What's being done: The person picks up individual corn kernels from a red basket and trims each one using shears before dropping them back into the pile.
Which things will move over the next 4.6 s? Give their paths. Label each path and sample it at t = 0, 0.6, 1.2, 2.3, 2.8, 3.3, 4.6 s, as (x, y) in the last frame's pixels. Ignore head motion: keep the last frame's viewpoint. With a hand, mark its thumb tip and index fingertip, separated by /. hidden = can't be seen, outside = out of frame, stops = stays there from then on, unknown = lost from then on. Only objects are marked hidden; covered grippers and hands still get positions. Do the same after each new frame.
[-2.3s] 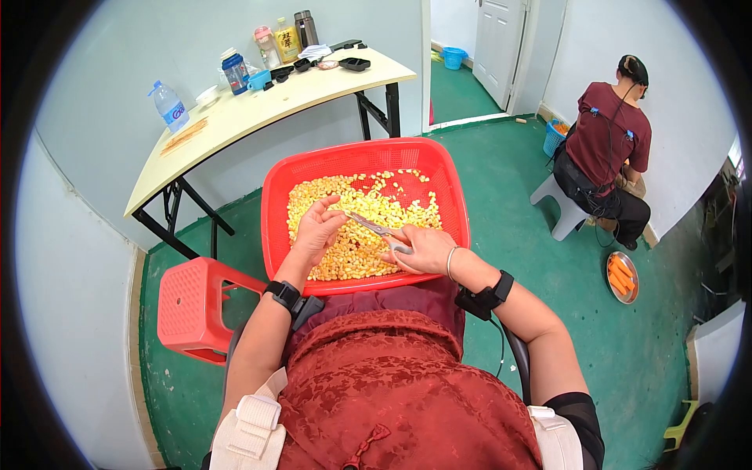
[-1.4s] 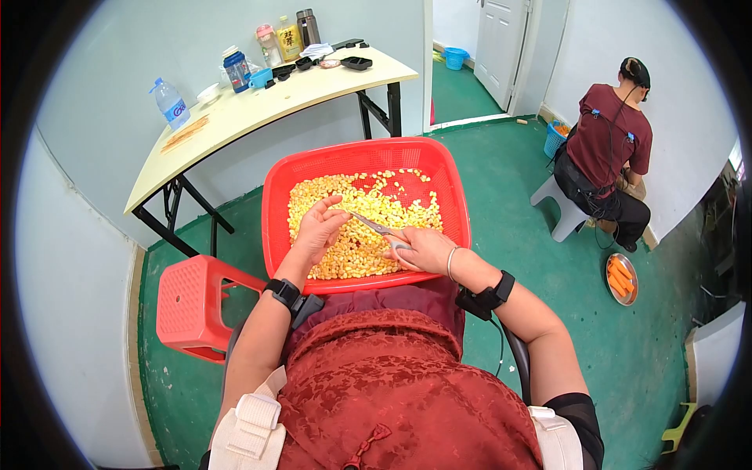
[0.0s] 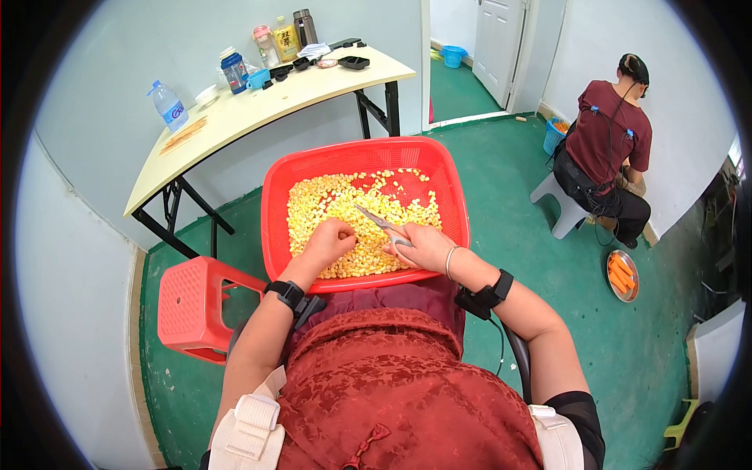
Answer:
metal shears with gray handles: (388, 228) (384, 229) (384, 230) (388, 224) (389, 207) (386, 212) (381, 227)
left hand: (353, 239)/(350, 236) (344, 212)/(347, 211) (345, 215)/(348, 212) (332, 209)/(330, 205) (339, 236)/(339, 232) (339, 230)/(335, 228) (338, 210)/(341, 207)
right hand: (392, 245)/(406, 240) (388, 252)/(392, 235) (388, 254)/(394, 236) (397, 244)/(407, 239) (399, 230)/(408, 226) (398, 235)/(408, 227) (394, 248)/(406, 233)

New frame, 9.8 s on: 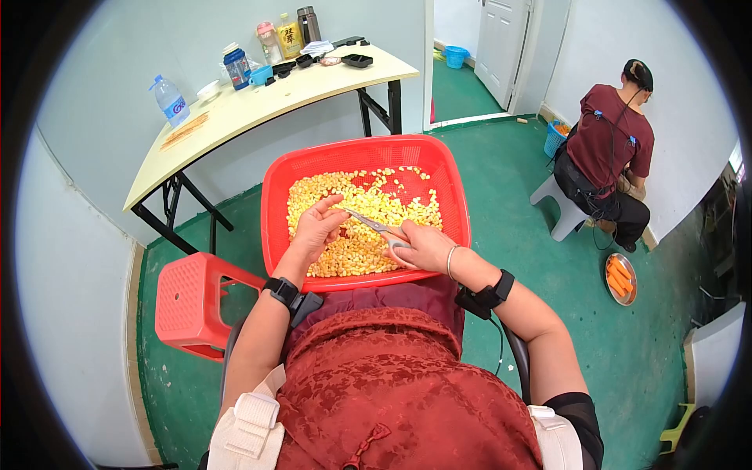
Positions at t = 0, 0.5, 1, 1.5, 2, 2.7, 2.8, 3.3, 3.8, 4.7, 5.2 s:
yellow corn kernel: hidden hidden hidden (353, 226) (345, 207) (346, 210) (346, 210) (347, 210) hidden hidden hidden
left hand: (346, 213)/(342, 198) (342, 215)/(342, 209) (345, 233)/(349, 225) (348, 229)/(348, 225) (343, 212)/(343, 202) (344, 213)/(343, 199) (344, 212)/(343, 199) (344, 213)/(343, 200) (336, 208)/(337, 205) (341, 240)/(336, 235) (341, 211)/(337, 210)

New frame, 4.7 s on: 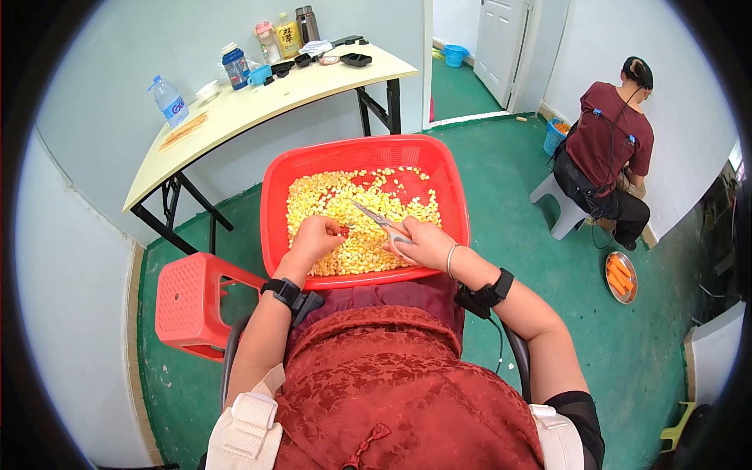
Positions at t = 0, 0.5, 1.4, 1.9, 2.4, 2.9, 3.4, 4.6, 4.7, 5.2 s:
left hand: (341, 240)/(336, 234) (340, 211)/(337, 210) (337, 208)/(337, 202) (337, 212)/(338, 201) (342, 214)/(338, 195) (342, 216)/(338, 196) (339, 209)/(340, 199) (342, 221)/(342, 220) (341, 213)/(342, 211) (339, 210)/(338, 199)

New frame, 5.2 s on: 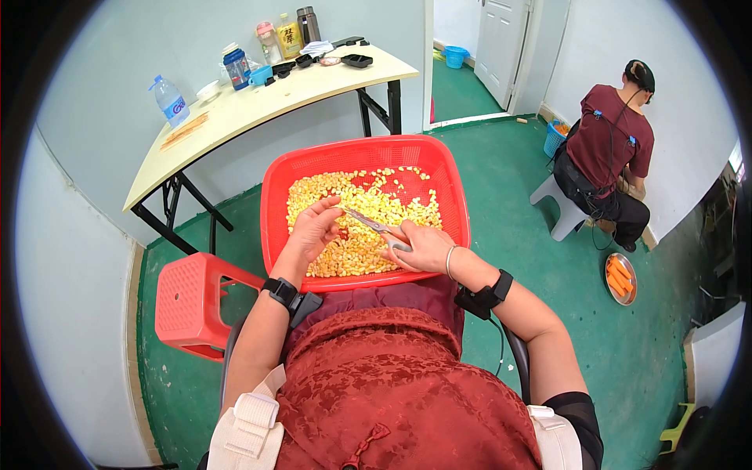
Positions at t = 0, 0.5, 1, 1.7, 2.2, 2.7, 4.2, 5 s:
metal shears with gray handles: (381, 229) (382, 231) (383, 231) (383, 231) (398, 191) (435, 169) (405, 185) (391, 196)
left hand: (339, 211)/(338, 200) (343, 213)/(341, 200) (344, 213)/(344, 204) (343, 212)/(344, 202) (362, 240)/(366, 228) (373, 263)/(392, 248) (339, 228)/(348, 216) (349, 212)/(346, 210)
right hand: (386, 254)/(403, 239) (386, 254)/(405, 240) (393, 250)/(406, 240) (396, 249)/(403, 241) (404, 220)/(412, 215) (444, 193)/(451, 189) (409, 208)/(413, 204) (384, 209)/(396, 220)

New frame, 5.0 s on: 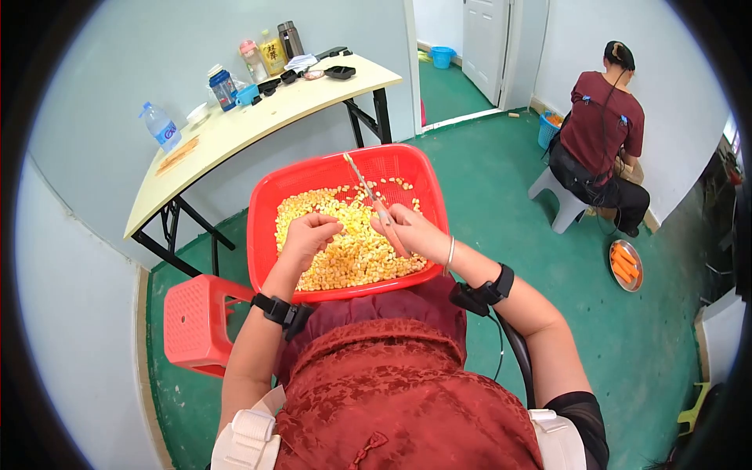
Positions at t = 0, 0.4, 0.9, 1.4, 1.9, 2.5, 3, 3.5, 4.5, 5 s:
metal shears with gray handles: (378, 207) (369, 235) (369, 237) (370, 237) (365, 238) (366, 239) (365, 240) (369, 239) (372, 234) (369, 240)
yellow corn kernel: hidden (334, 225) (327, 209) (331, 212) (327, 217) (330, 221) (329, 221) (335, 223) hidden hidden
yellow corn kernel: hidden hidden hidden hidden hidden hidden hidden hidden (349, 243) (332, 219)
left hand: (340, 226)/(337, 224) (328, 225)/(326, 221) (315, 207)/(315, 202) (321, 217)/(320, 211) (323, 221)/(317, 208) (325, 225)/(317, 207) (328, 227)/(319, 208) (330, 226)/(323, 210) (348, 246)/(346, 240) (327, 223)/(322, 210)
right hand: (372, 221)/(386, 230) (368, 251)/(387, 254) (369, 242)/(387, 262) (366, 253)/(386, 258) (374, 258)/(389, 248) (378, 258)/(388, 244) (380, 260)/(390, 246) (378, 253)/(388, 248) (378, 250)/(395, 254) (372, 261)/(393, 248)

